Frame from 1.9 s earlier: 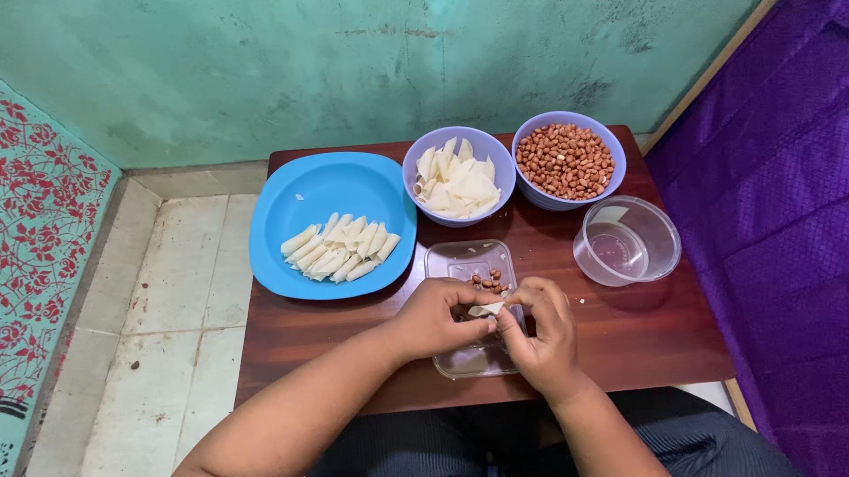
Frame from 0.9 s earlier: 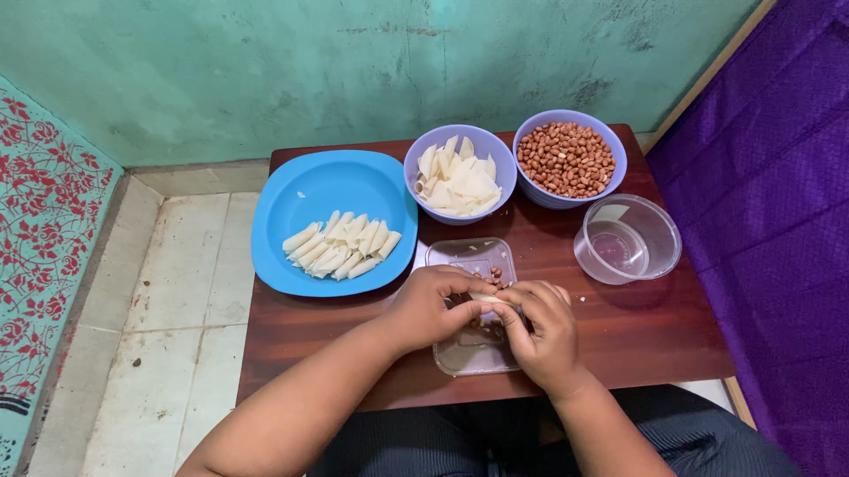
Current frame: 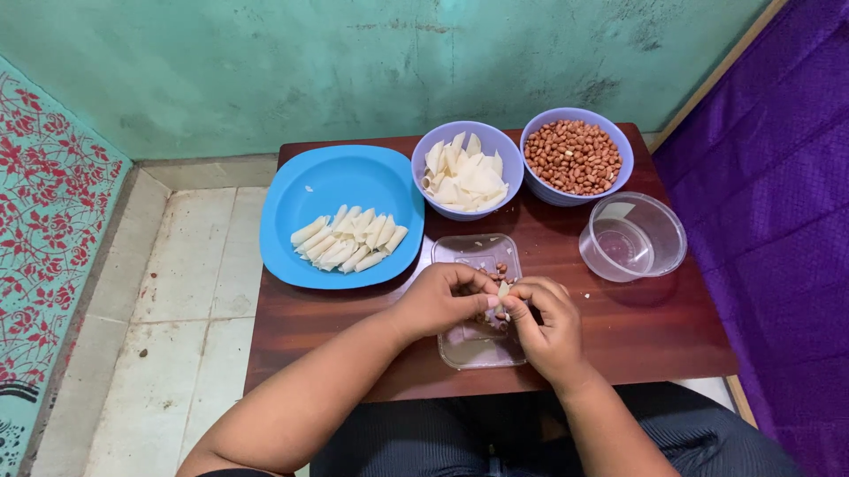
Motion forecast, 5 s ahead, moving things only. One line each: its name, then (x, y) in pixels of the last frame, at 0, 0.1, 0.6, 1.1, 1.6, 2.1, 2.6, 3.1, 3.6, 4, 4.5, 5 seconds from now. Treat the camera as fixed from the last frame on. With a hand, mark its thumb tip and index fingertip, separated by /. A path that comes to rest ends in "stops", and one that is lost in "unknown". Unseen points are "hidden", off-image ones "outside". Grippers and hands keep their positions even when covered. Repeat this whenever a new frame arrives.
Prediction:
white dough wrapper: (501, 291) (502, 291) (504, 287) (413, 244) hidden hidden hidden hidden hidden hidden hidden hidden
white dough wrapper: hidden hidden hidden hidden hidden hidden hidden hidden (472, 225) (495, 277) (491, 288) (489, 270)
left hand: (495, 302)/(497, 295) (495, 298)/(497, 288) (495, 297)/(498, 286) (404, 252)/(407, 244) (350, 261)/(353, 264) (359, 220)/(357, 217) (439, 240)/(443, 232) (438, 234)/(438, 211) (461, 248)/(454, 214) (486, 291)/(491, 261) (486, 279)/(491, 271) (470, 275)/(486, 262)
right hand: (504, 297)/(507, 302) (507, 296)/(506, 299) (505, 297)/(506, 295) (503, 300)/(502, 290) (501, 302)/(502, 291) (503, 300)/(502, 289) (501, 287)/(498, 275) (445, 200)/(448, 198) (481, 230)/(473, 213) (504, 294)/(502, 281) (489, 302)/(484, 295) (519, 283)/(517, 274)

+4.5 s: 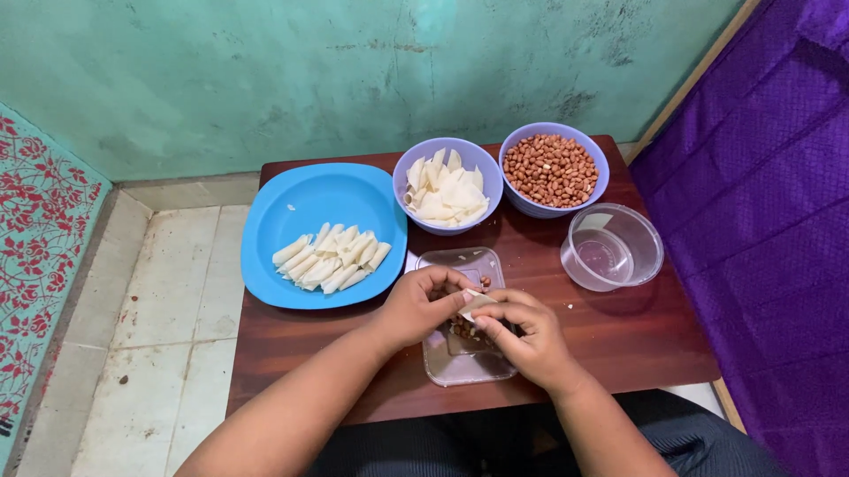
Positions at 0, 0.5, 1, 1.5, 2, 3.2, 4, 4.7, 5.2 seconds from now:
white dough wrapper: (475, 305) (473, 286) (471, 283) (474, 293) (476, 295) (478, 301) (481, 302) (480, 311) (482, 310)
left hand: (471, 295)/(475, 288) (454, 292)/(469, 279) (453, 297)/(471, 272) (462, 301)/(470, 289) (466, 314)/(481, 285) (470, 316)/(483, 288) (471, 318)/(485, 288) (480, 323)/(490, 301) (474, 308)/(480, 299)
right hand: (474, 320)/(469, 313) (503, 299)/(501, 289) (484, 317)/(482, 306) (489, 308)/(488, 298) (477, 320)/(475, 306) (483, 321)/(479, 315) (483, 316)/(483, 316) (488, 313)/(494, 313) (475, 319)/(486, 290)

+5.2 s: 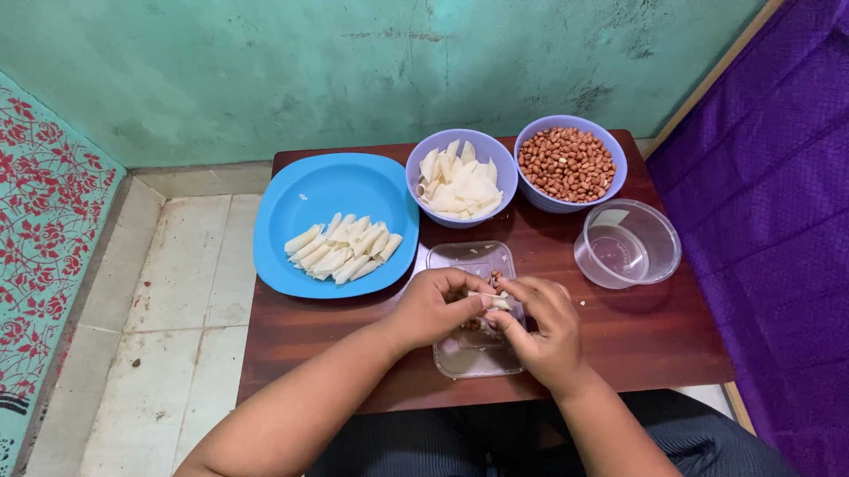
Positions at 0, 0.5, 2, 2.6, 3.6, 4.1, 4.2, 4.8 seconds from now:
white dough wrapper: (495, 302) (494, 306) (487, 280) (475, 257) (482, 270) (477, 273) (479, 275) (363, 222)
left hand: (487, 300)/(493, 292) (492, 316)/(496, 302) (489, 295)/(487, 288) (474, 265)/(477, 258) (479, 273)/(480, 262) (470, 280)/(472, 269) (470, 282)/(472, 272) (359, 228)/(358, 221)
right hand: (488, 311)/(499, 282) (491, 307)/(496, 300) (493, 294)/(494, 284) (477, 273)/(481, 259) (484, 276)/(485, 262) (481, 277)/(481, 269) (482, 278)/(482, 271) (476, 284)/(484, 271)

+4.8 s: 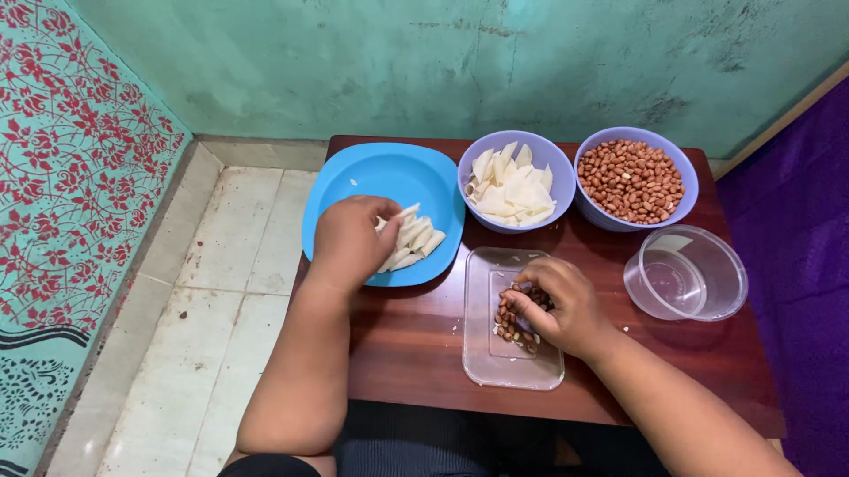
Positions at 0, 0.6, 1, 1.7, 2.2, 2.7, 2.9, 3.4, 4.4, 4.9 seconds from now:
left hand: (397, 220)/(397, 213) (393, 230)/(395, 226) (390, 231)/(391, 228) (487, 254)/(480, 253) (493, 263)/(500, 256) (480, 250)/(486, 245) (478, 248)/(485, 238) (504, 275)/(508, 262) (505, 280)/(508, 265) (503, 278)/(507, 269)
right hand: (508, 293)/(517, 281) (506, 294)/(515, 284) (506, 294)/(514, 284) (520, 278)/(524, 275) (537, 224)/(536, 216) (479, 196)/(469, 189) (482, 185)/(479, 183) (522, 279)/(520, 261) stops

